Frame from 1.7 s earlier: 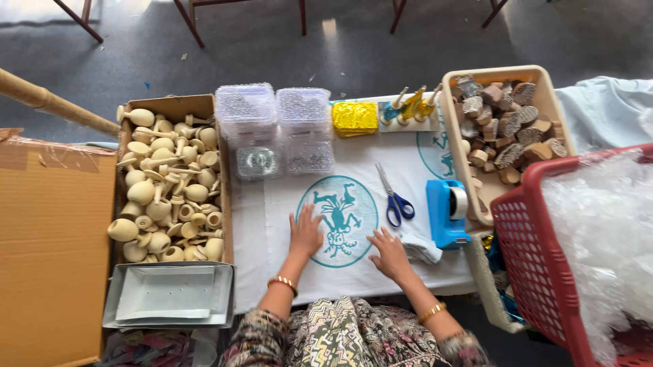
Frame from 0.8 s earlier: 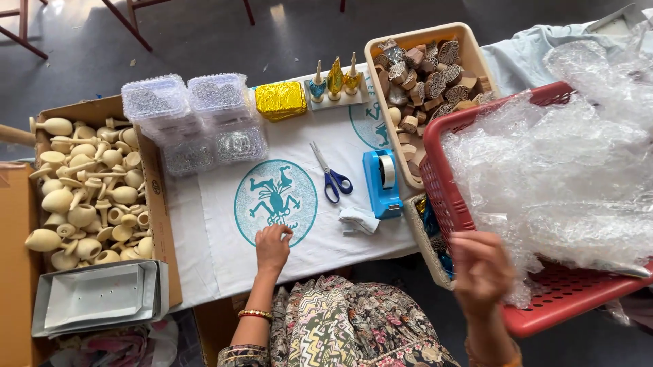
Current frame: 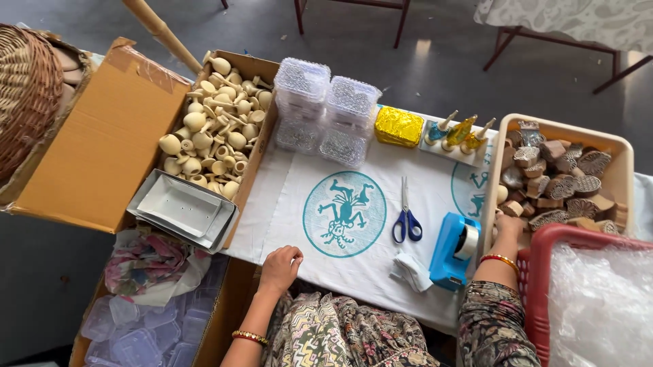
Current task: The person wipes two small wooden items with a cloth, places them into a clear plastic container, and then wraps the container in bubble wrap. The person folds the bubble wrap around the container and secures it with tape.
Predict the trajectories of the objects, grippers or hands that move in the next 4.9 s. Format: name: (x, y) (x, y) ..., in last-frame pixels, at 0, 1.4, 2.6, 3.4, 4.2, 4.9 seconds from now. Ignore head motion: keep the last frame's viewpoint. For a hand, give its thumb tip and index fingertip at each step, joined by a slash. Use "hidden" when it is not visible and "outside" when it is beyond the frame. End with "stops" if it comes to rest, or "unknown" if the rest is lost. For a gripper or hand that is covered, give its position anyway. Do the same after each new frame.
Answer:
egg-shaped pale wooden piece: (501, 194) (501, 194) (504, 185) (522, 185) (359, 216) (165, 173)
left hand: (301, 258)/(298, 258) (297, 266)/(295, 261) (290, 280)/(286, 273) (289, 280)/(285, 272) (370, 224)/(366, 204) (174, 175)/(170, 165)
right hand: (498, 211)/(508, 220) (508, 200)/(543, 186) (500, 191)/(510, 184) (508, 190)/(536, 188) (364, 230)/(368, 209) (517, 215)/(519, 220)

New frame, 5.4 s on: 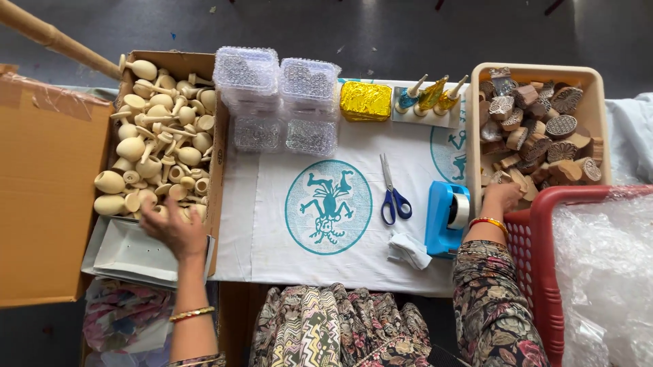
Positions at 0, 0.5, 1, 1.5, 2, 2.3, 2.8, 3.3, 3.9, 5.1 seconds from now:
paisley carved wooden stamp: hidden (365, 206) (346, 209) (344, 212) (342, 208) (342, 208) (342, 208) (342, 213) (342, 219) (345, 206)
oval carved wooden stamp: hidden (361, 213) (321, 214) stops
small pale blue-white cloth: (409, 251) (409, 251) (409, 251) (409, 251) (409, 251) (409, 251) (385, 224) (339, 206) (343, 210) (359, 207)
left hand: (193, 208)/(178, 193) (335, 213)/(332, 191) (316, 216)/(312, 203) (320, 226)/(309, 201) (317, 229)/(308, 206) (313, 228)/(303, 207) (345, 239)/(346, 217) (349, 246)/(343, 222) (340, 236)/(344, 223) (351, 206)/(344, 195)
right hand: (494, 181)/(513, 186) (369, 215)/(365, 199) (347, 198)/(348, 190) (344, 214)/(346, 199) (357, 218)/(356, 208) (376, 238)/(373, 225) (394, 231)/(385, 217) (341, 221)/(335, 201) (351, 221)/(346, 200) (362, 198)/(355, 188)

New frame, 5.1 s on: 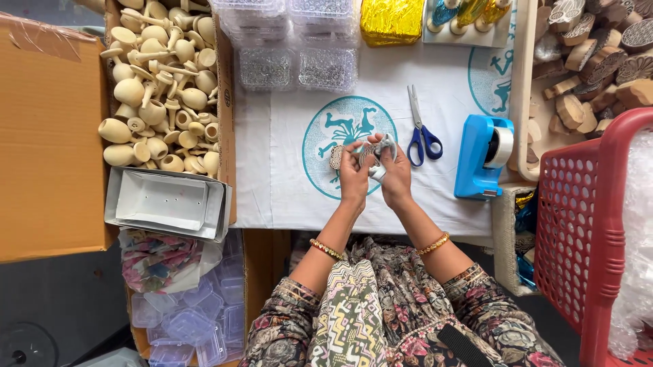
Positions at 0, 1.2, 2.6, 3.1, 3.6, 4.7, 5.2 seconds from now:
paisley carved wooden stamp: (365, 155) (373, 172) (362, 174) (367, 181) (354, 179) (335, 150) (345, 178)
small pale blue-white cloth: (382, 156) (378, 156) (376, 175) (369, 160) (350, 158) (353, 172) (353, 180)
left hand: (372, 155)/(364, 143) (377, 175)/(372, 159) (354, 157)/(362, 151) (363, 164)/(369, 160) (350, 167)/(345, 158) (336, 148)/(328, 132) (332, 155)/(352, 144)
right hand: (385, 145)/(377, 134) (380, 152)/(366, 149) (376, 174)/(374, 167) (371, 158)/(363, 143) (352, 156)/(341, 139) (357, 169)/(356, 142) (359, 177)/(344, 156)

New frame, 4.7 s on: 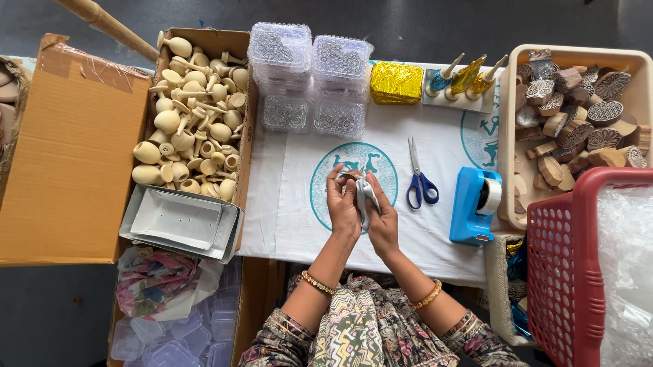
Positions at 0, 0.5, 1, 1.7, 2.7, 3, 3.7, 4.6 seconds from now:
paisley carved wooden stamp: (349, 180) (356, 206) (367, 209) (358, 209) (324, 178) (324, 171) (316, 181) (316, 181)
oval carved wooden stamp: (344, 193) (344, 193) (344, 193) (344, 193) (344, 193) (344, 193) (373, 207) (360, 194)
small pale blue-white cloth: (366, 198) (366, 205) (374, 197) (371, 201) (358, 222) (387, 226) (379, 188) (373, 195)
left hand: (349, 179)/(342, 165) (345, 185)/(363, 177) (355, 188)/(369, 180) (335, 192)/(358, 193) (333, 174)/(326, 171) (334, 176)/(321, 164) (370, 195)/(377, 189) (356, 179)/(361, 176)
right hand: (368, 197)/(368, 174) (369, 206)/(357, 185) (376, 199)/(366, 190) (377, 202)/(369, 195) (364, 215)/(355, 209) (391, 219)/(385, 214) (383, 190)/(382, 169) (380, 191)/(375, 182)

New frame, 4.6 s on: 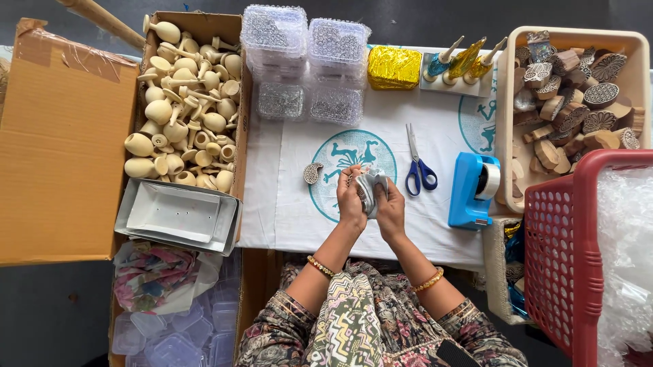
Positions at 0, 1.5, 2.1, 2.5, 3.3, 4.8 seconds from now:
oval carved wooden stamp: (359, 187) (379, 180) (370, 175) (383, 182) (387, 180) (370, 184)
small pale blue-white cloth: (371, 187) (397, 168) (388, 175) (405, 166) (405, 170) (388, 194)
left hand: (354, 170)/(359, 167) (388, 179)/(379, 157) (362, 173)/(372, 165) (374, 178)/(377, 168) (371, 170)/(380, 156) (361, 173)/(365, 156)
right hand: (378, 183)/(372, 173) (400, 162)/(387, 155) (392, 176)/(383, 169) (408, 164)/(398, 156) (400, 172)/(391, 163) (387, 190)/(377, 179)

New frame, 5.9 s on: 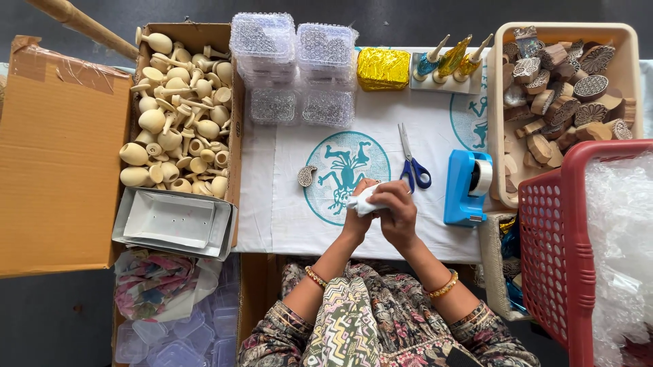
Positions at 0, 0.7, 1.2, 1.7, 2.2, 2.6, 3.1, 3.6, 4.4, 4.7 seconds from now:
oval carved wooden stamp: hidden (368, 173) (351, 189) (340, 184) (360, 196) (362, 193) (364, 190) (385, 194) (369, 200) (375, 206)
small pale blue-white cloth: (365, 201) (376, 199) (362, 192) (358, 192) (374, 173) (362, 182) (374, 167) (394, 156) (384, 174) (379, 186)
left hand: (379, 192)/(378, 191) (367, 177)/(355, 175) (338, 175)/(358, 163) (322, 179)/(338, 171) (346, 180)/(360, 179) (335, 174)/(345, 164) (373, 187)/(363, 176) (376, 182)/(384, 181) (352, 180)/(371, 182) (380, 192)/(375, 194)
right hand: (382, 199)/(376, 193) (373, 194)/(380, 187) (368, 192)/(369, 184) (363, 190)/(359, 181) (376, 169)/(371, 159) (369, 183)/(365, 177) (378, 174)/(373, 165) (401, 161)/(394, 154) (388, 176)/(373, 170) (378, 191)/(362, 185)

